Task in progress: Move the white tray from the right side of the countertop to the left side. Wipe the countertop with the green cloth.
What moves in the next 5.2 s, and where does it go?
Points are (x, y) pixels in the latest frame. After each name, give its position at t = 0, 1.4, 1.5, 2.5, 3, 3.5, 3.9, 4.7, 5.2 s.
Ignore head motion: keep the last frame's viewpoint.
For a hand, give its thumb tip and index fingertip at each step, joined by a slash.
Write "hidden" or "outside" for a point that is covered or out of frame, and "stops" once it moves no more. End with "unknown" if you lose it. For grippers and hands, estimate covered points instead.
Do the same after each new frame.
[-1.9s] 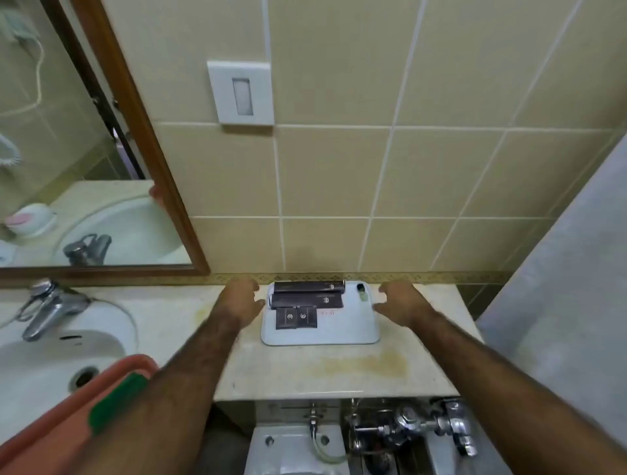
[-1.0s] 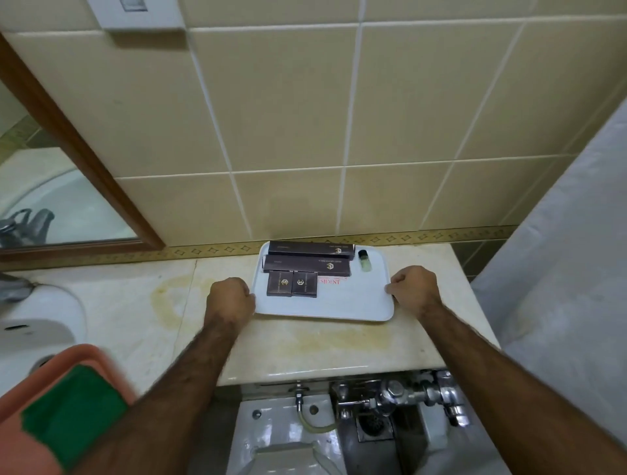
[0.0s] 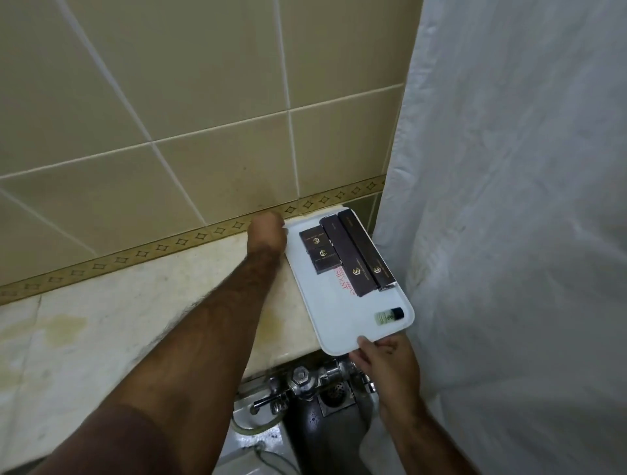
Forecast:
white tray with toiletries: (345, 280) (319, 272) stops
green cloth: outside outside outside outside outside outside (64, 361) outside (124, 377)
left hand: (283, 228)/(281, 226) outside outside outside unknown
right hand: (356, 359)/(367, 357) outside outside outside unknown

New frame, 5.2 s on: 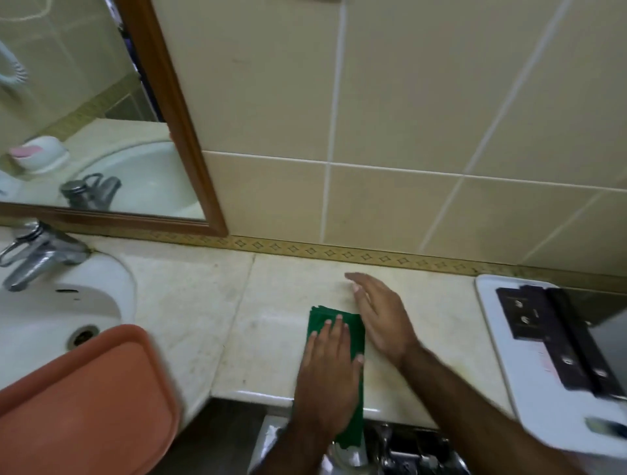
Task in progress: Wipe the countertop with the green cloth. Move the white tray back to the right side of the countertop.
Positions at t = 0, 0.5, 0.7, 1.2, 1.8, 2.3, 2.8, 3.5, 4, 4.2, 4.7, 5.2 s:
green cloth: (335, 367) (318, 349) (355, 347) (404, 346) (431, 363) (429, 368) (391, 377) (300, 343) (300, 340) (243, 319) (217, 312) (204, 312)
left hand: (360, 355)/(347, 329) (280, 309)/(268, 286) (279, 310)/(268, 287) (279, 310)/(268, 286) (280, 310)/(268, 287) (280, 310)/(269, 287) (279, 310)/(267, 287) (275, 302)/(268, 287) (281, 310)/(273, 309) (216, 293)/(208, 290) (189, 297)/(167, 281) (422, 302)/(391, 262)
right hand: (358, 286)/(348, 275) (290, 336)/(322, 299) (330, 329)/(362, 298) (386, 318)/(427, 306) (415, 334)/(460, 329) (410, 342)/(455, 336) (365, 362)/(401, 332) (296, 337)/(312, 307) (329, 363)/(337, 359) (278, 331)/(282, 327) (251, 319)/(268, 303) (494, 357)/(532, 341)

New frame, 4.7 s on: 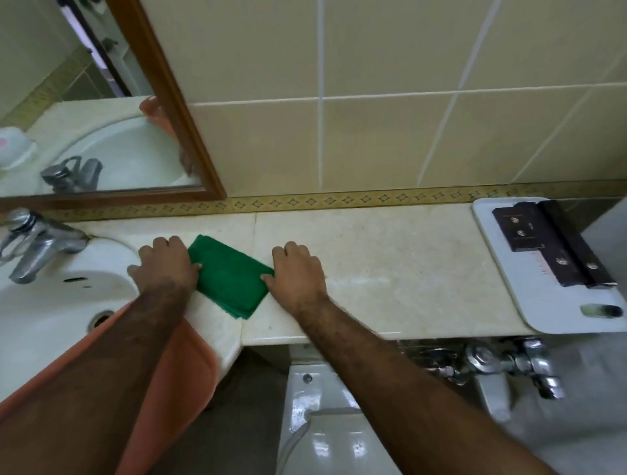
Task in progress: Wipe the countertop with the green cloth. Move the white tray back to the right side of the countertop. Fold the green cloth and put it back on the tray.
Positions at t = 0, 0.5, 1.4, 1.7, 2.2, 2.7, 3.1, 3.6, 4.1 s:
white tray with toiletries: (549, 262) (549, 262) (545, 268) (514, 278) (400, 264) (386, 241) stops
green cloth: (229, 275) (216, 277) (216, 277) (216, 277) (216, 277) (216, 277) (233, 277) (227, 269) (168, 350)
left hand: (200, 262)/(175, 250) (425, 228)/(391, 197) (476, 218)/(467, 206) (444, 244)/(425, 233) (323, 278)/(317, 281) (316, 274)/(313, 270) (206, 244)/(189, 242) (193, 250)/(186, 249) (122, 329)/(114, 317)
right hand: (265, 271)/(278, 255) (497, 265)/(529, 247) (623, 327)/(618, 320) (607, 316)/(601, 306) (469, 234)/(461, 227) (435, 211)/(442, 208) (315, 235)/(318, 234) (242, 270)/(249, 274) (169, 370)/(182, 369)

